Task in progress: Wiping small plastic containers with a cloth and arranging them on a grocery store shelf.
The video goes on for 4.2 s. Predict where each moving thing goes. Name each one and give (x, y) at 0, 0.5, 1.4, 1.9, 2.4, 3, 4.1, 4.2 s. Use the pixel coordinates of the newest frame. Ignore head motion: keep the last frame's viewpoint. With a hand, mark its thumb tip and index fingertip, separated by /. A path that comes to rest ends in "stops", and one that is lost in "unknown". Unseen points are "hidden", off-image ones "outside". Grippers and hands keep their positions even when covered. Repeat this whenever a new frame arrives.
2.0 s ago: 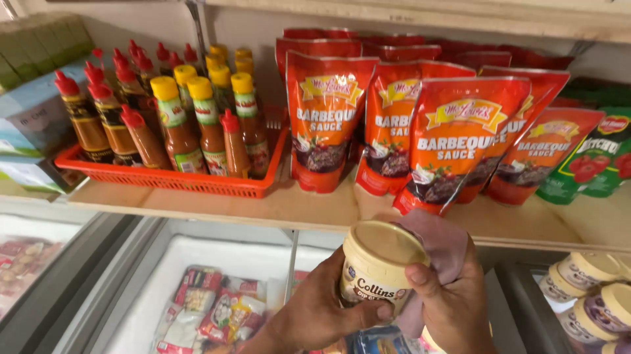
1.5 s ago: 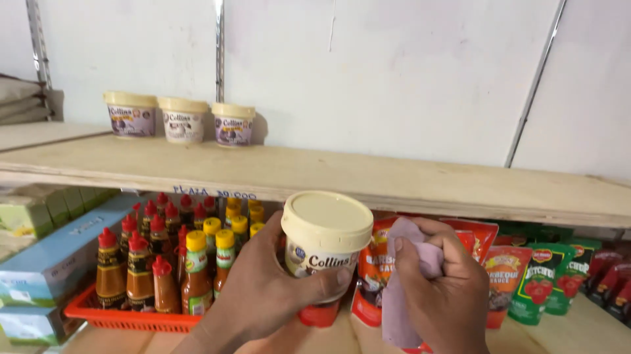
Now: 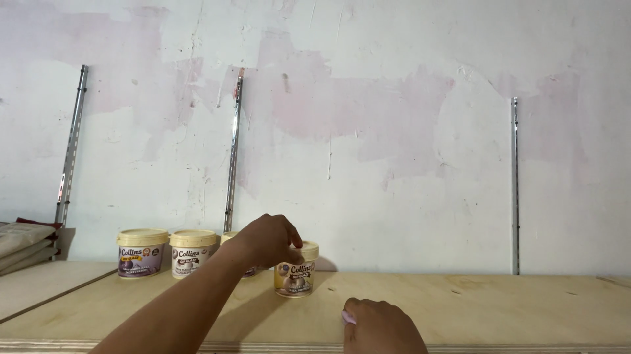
Collins tub with cream and brown label: (295, 269) (292, 259) (290, 256) (287, 255) (286, 255) (286, 256) (289, 255) (285, 262)
left hand: (299, 263)/(296, 248) (291, 250)/(290, 244) (279, 249)/(288, 238) (274, 244)/(283, 236) (278, 245)/(281, 236) (276, 248)/(284, 237) (282, 252)/(287, 229) (290, 250)/(289, 229)

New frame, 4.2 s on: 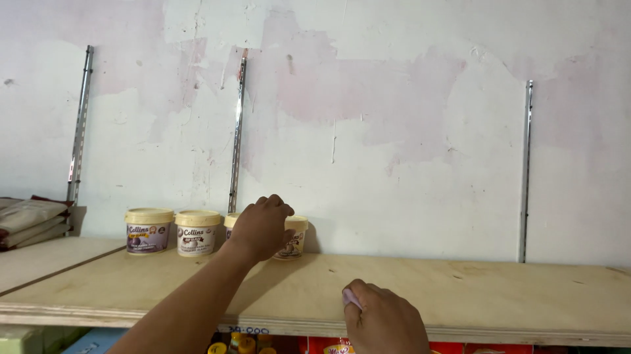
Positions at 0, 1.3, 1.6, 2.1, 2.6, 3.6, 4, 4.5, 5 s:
mauve cleaning cloth: (351, 298) outside outside outside outside outside outside outside outside
left hand: (291, 233)/(290, 213) outside outside outside outside outside outside outside outside
right hand: (351, 301)/(352, 299) outside outside outside outside outside outside outside outside

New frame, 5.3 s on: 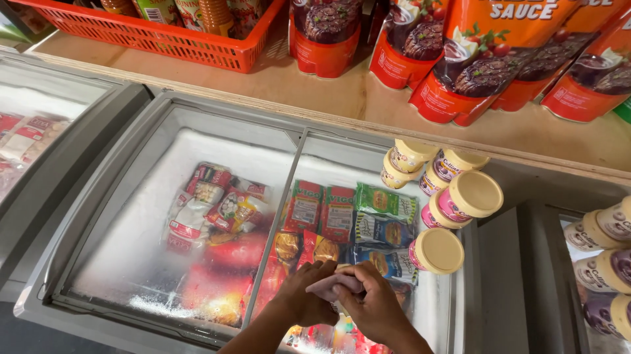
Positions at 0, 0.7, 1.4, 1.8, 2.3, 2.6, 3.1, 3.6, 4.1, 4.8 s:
mauve cleaning cloth: (332, 286) (340, 282) (380, 244) (379, 266) (376, 306) hidden hidden hidden outside outside
Collins tub with pink label: (341, 303) (332, 296) (346, 281) (331, 261) (363, 270) (361, 267) (354, 267) (357, 210) outside hidden
left hand: (331, 322)/(339, 274) (319, 294)/(326, 265) (351, 310)/(337, 260) (346, 257)/(337, 274) (364, 257)/(367, 251) (360, 251)/(355, 272) (327, 238)/(329, 243) (321, 173)/(332, 180) outside outside
right hand: (341, 284)/(340, 277) (347, 277)/(345, 279) (377, 244)/(369, 235) (406, 244)/(384, 240) (370, 247)/(351, 246) (396, 251)/(378, 245) (342, 267)/(355, 248) (337, 223)/(358, 189) outside unknown

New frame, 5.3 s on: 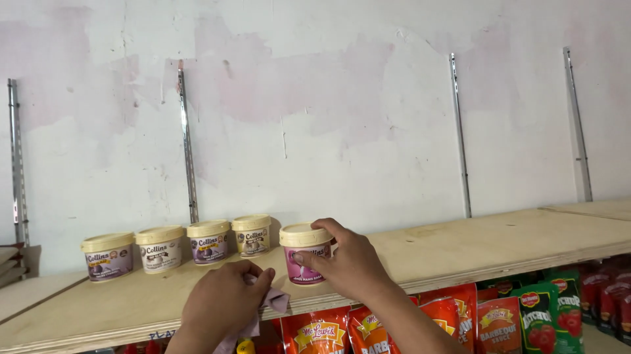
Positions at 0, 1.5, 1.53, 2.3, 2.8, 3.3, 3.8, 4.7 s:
mauve cleaning cloth: (261, 303) (271, 295) stops
Collins tub with pink label: (307, 254) (293, 229) (293, 229) (293, 228) (291, 229) (290, 228) (292, 229) (295, 230)
right hand: (296, 258)/(314, 229) (302, 233)/(304, 214) (303, 231)/(305, 214) (304, 224)/(302, 212) (302, 223)/(300, 212) (304, 220)/(300, 213) (307, 217)/(301, 214) (311, 230)/(319, 205)

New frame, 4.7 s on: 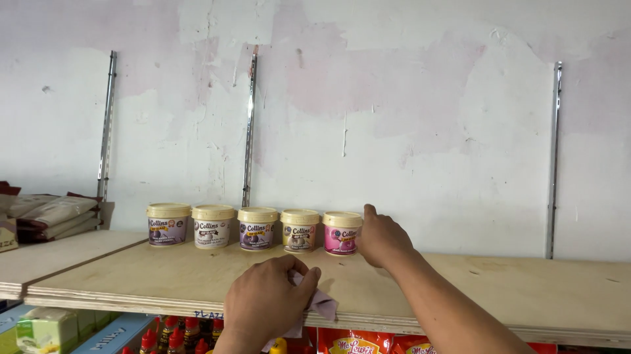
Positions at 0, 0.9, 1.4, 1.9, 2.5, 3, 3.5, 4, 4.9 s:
mauve cleaning cloth: (313, 300) outside outside outside outside outside outside outside outside
left hand: (316, 273)/(301, 280) outside unknown
right hand: (360, 238)/(372, 212) outside outside outside outside outside outside outside outside

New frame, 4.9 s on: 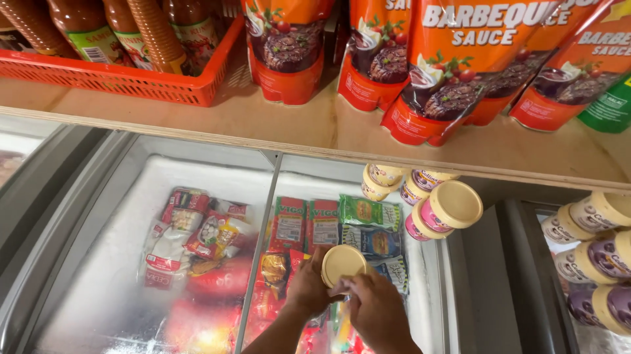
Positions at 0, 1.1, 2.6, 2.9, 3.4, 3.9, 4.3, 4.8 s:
mauve cleaning cloth: (340, 288) (337, 288) (325, 284) (375, 265) (344, 273) (355, 266) (361, 256) (363, 254)
Collins tub with magenta-purple label: (343, 268) (343, 269) (344, 266) (335, 263) (348, 282) (364, 303) (365, 294) (359, 276)
left hand: (346, 289)/(335, 249) (344, 286)/(335, 253) (344, 287)/(329, 252) (351, 286)/(325, 251) (364, 313)/(359, 278) (369, 327)/(363, 271) (367, 316)/(361, 262) (373, 305)/(350, 255)
right hand: (348, 293)/(344, 281) (340, 282)/(341, 277) (328, 289)/(328, 286) (380, 265)/(373, 261) (353, 258)/(353, 253) (357, 260)/(352, 250) (376, 250)/(366, 240) (392, 243)/(368, 236)

